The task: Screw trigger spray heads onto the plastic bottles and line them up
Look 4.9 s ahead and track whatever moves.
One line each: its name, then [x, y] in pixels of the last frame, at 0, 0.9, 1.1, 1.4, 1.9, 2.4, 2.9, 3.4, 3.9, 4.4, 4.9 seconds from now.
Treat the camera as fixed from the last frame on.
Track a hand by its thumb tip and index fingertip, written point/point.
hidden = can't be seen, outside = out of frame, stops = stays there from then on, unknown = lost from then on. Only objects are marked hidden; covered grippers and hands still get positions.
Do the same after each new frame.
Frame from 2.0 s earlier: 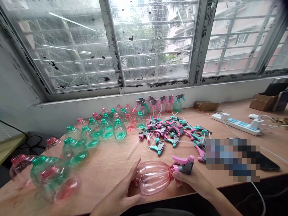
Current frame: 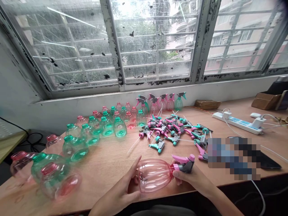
right hand: [172, 171]/[177, 180] [172, 171]/[176, 179] [172, 171]/[176, 178] [172, 171]/[173, 175] [172, 171]/[171, 170] [172, 171]/[171, 169] [173, 171]/[170, 168] [172, 171]/[170, 170] [172, 171]/[172, 173] [172, 171]/[174, 175] [172, 171]/[172, 171]

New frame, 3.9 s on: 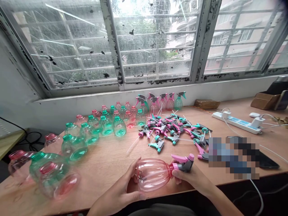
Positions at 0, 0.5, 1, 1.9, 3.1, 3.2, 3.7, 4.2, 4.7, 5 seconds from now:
left hand: [143, 196]/[139, 158] [140, 192]/[137, 156] [140, 189]/[138, 157] [141, 193]/[138, 156] stops

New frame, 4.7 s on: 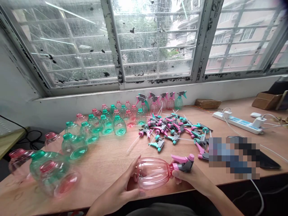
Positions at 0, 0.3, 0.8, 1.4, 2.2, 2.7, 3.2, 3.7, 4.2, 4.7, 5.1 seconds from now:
right hand: [171, 171]/[172, 174] [171, 171]/[172, 175] [171, 171]/[173, 176] [171, 170]/[175, 178] [171, 171]/[175, 178] [171, 171]/[175, 178] [171, 171]/[175, 179] [171, 171]/[173, 176] [172, 171]/[170, 166] [172, 171]/[170, 167] [172, 170]/[172, 173]

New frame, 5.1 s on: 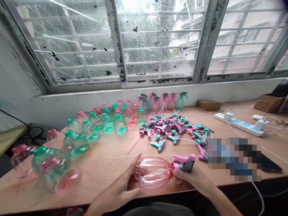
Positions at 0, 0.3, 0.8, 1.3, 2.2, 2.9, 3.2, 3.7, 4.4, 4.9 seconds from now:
left hand: [141, 191]/[139, 155] [142, 191]/[141, 157] [142, 187]/[138, 155] [141, 189]/[139, 155] [142, 187]/[140, 156] [142, 185]/[141, 155] [141, 184]/[141, 156] [141, 189]/[140, 156] stops
right hand: [172, 169]/[172, 172] [172, 169]/[171, 168] [172, 170]/[171, 169] [173, 168]/[172, 170] [173, 169]/[172, 170] [173, 168]/[175, 176] [173, 169]/[172, 168] [173, 169]/[172, 167] [173, 169]/[171, 168] [172, 172]/[178, 179]

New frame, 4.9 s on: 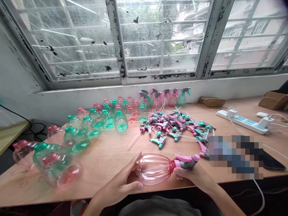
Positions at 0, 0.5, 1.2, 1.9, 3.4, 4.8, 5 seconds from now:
pink plastic bottle: [156, 169] [156, 168] [156, 168] [150, 165] [153, 172] [169, 102] [166, 103]
pink and grey trigger spray head: [188, 162] [186, 161] [187, 160] [182, 160] [196, 187] [174, 94] [169, 95]
left hand: [142, 184]/[141, 154] [142, 186]/[140, 151] [143, 186]/[142, 154] [139, 176]/[139, 153] [145, 190]/[142, 151] [153, 195]/[153, 160] [154, 197]/[155, 164]
right hand: [173, 169]/[178, 176] [174, 166]/[175, 168] [174, 167]/[175, 166] [171, 165]/[174, 180] [174, 180]/[176, 171] [174, 97]/[176, 95] [170, 100]/[172, 97]

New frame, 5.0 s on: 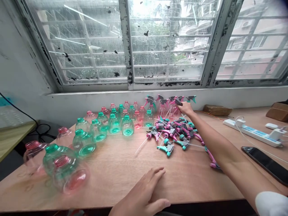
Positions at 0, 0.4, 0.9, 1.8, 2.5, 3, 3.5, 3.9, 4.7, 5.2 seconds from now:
green plastic bottle: [127, 126] [127, 126] [127, 126] [133, 134] [154, 163] [146, 158] [146, 158] [147, 158] [147, 158] [140, 154]
teal and grey trigger spray head: [168, 148] [168, 148] [168, 148] [168, 148] [168, 148] [168, 148] [176, 156] [179, 156] [183, 162] [188, 162]
left hand: [167, 210]/[167, 173] [168, 211]/[172, 177] [170, 212]/[173, 182] [153, 175]/[159, 167] [149, 170]/[145, 153] [142, 159]/[141, 150] [141, 160]/[141, 150] [143, 159]/[142, 149] [142, 160]/[142, 150] [137, 156]/[135, 147]

